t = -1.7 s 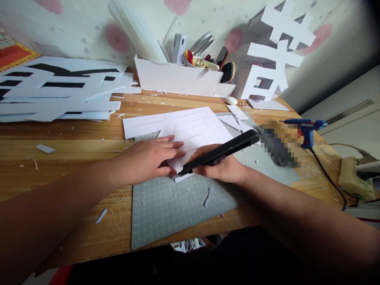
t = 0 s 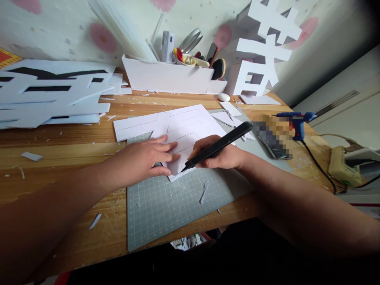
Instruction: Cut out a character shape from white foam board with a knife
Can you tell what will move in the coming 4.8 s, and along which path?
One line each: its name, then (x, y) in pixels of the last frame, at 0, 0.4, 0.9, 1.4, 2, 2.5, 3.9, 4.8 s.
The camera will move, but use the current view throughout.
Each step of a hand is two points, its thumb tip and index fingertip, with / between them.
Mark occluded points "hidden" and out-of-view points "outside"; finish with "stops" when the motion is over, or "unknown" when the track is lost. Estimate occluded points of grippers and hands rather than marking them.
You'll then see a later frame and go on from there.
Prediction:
black utility knife: (218, 146) (220, 143) (226, 139) (235, 136) (256, 133) (261, 173) (240, 179) (240, 181)
left hand: (169, 172)/(179, 158) (170, 172)/(178, 159) (171, 171)/(178, 158) (171, 171)/(180, 157) (171, 173)/(180, 155) (180, 170)/(183, 162) (166, 164)/(183, 164) (167, 164)/(183, 165)
right hand: (195, 168)/(190, 163) (200, 165)/(195, 160) (206, 162)/(200, 157) (213, 157)/(209, 152) (218, 144)/(214, 135) (216, 171)/(220, 159) (204, 168)/(203, 162) (204, 171)/(202, 165)

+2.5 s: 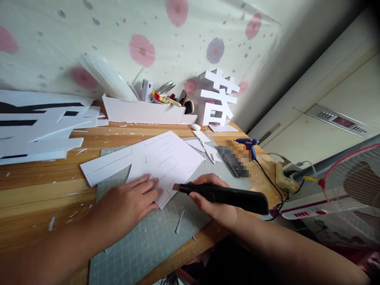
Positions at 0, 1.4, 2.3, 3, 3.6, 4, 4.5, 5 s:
black utility knife: (221, 195) (208, 202) (208, 204) (229, 190) (207, 199) (207, 201) (210, 207) (211, 215)
left hand: (157, 201)/(160, 191) (142, 197)/(159, 194) (144, 196)/(160, 194) (158, 210)/(158, 196) (154, 203)/(160, 195) (154, 202)/(161, 194) (151, 197)/(160, 193) (154, 204)/(158, 193)
right hand: (188, 198)/(191, 186) (179, 196)/(177, 190) (178, 199)/(177, 193) (195, 193)/(195, 187) (178, 197)/(176, 189) (177, 198)/(176, 190) (179, 201)/(177, 197) (181, 207)/(180, 200)

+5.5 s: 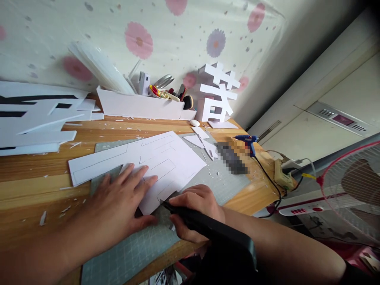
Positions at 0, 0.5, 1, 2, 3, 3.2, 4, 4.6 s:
white foam board with pencil outlines: (144, 161) (150, 163) (152, 159) stops
black utility knife: (208, 228) (216, 195) (202, 167) (190, 162) (191, 162) (191, 161) (192, 161) (196, 158)
left hand: (150, 210)/(155, 180) (152, 217)/(158, 180) (151, 207)/(156, 176) (147, 202)/(154, 186) (146, 205)/(154, 185) (145, 205)/(155, 186) (145, 204)/(156, 187) (145, 202)/(157, 191)
right hand: (173, 220)/(171, 210) (183, 203)/(183, 194) (179, 175)/(177, 168) (163, 173)/(172, 177) (163, 173)/(171, 177) (163, 173)/(171, 177) (166, 173)/(173, 175) (172, 169)/(179, 171)

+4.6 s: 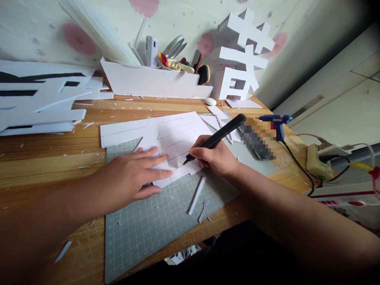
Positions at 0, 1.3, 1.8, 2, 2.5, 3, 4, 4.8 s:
black utility knife: (215, 139) (226, 134) (230, 133) (230, 133) (231, 131) (234, 133) (208, 144) (212, 141)
left hand: (159, 184)/(171, 173) (159, 183)/(169, 174) (160, 184)/(170, 174) (160, 184)/(169, 174) (160, 183)/(169, 175) (160, 183)/(168, 174) (158, 186)/(166, 174) (157, 182)/(162, 177)
right hand: (187, 151)/(194, 154) (201, 144)/(207, 147) (206, 143)/(210, 146) (207, 142)/(211, 145) (209, 140)/(214, 143) (206, 141)/(210, 145) (176, 156)/(186, 159) (183, 153)/(190, 156)

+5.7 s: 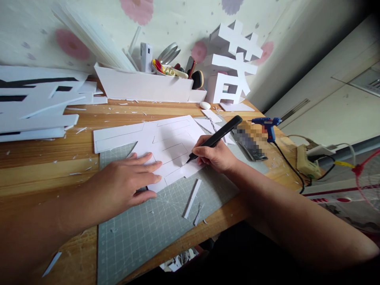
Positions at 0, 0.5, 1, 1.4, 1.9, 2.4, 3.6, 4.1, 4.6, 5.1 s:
black utility knife: (214, 139) (222, 136) (225, 134) (226, 134) (225, 135) (225, 133) (238, 158) (238, 164) (238, 165) (240, 168)
left hand: (153, 188)/(158, 181) (155, 188)/(158, 181) (153, 187)/(158, 182) (154, 187)/(158, 182) (155, 187)/(166, 181) stops
right hand: (190, 150)/(197, 153) (199, 147)/(205, 149) (202, 145)/(206, 147) (201, 144)/(207, 147) (195, 149)/(204, 150) (195, 147)/(205, 149) (206, 155)/(210, 153) (204, 160)/(207, 157) (205, 161)/(208, 159) (207, 163)/(210, 160)

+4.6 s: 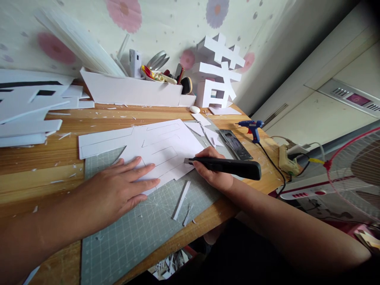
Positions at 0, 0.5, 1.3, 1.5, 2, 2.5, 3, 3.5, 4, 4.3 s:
black utility knife: (223, 165) (225, 168) (224, 172) (225, 176) (228, 181) (231, 181) (233, 183) (233, 185) (239, 179) (227, 169)
left hand: (145, 191)/(158, 184) (145, 191)/(158, 184) (158, 180)/(178, 172) (153, 177)/(177, 171) (155, 178)/(178, 171) (153, 178)/(178, 171) stops
right hand: (193, 163)/(197, 161) (195, 165)/(198, 162) (194, 167)/(198, 165) (196, 170)/(200, 167) (199, 173)/(203, 173) (201, 175)/(204, 174) (200, 176)/(203, 175) (201, 175)/(204, 176) (203, 169)/(207, 168) (197, 162)/(199, 161)

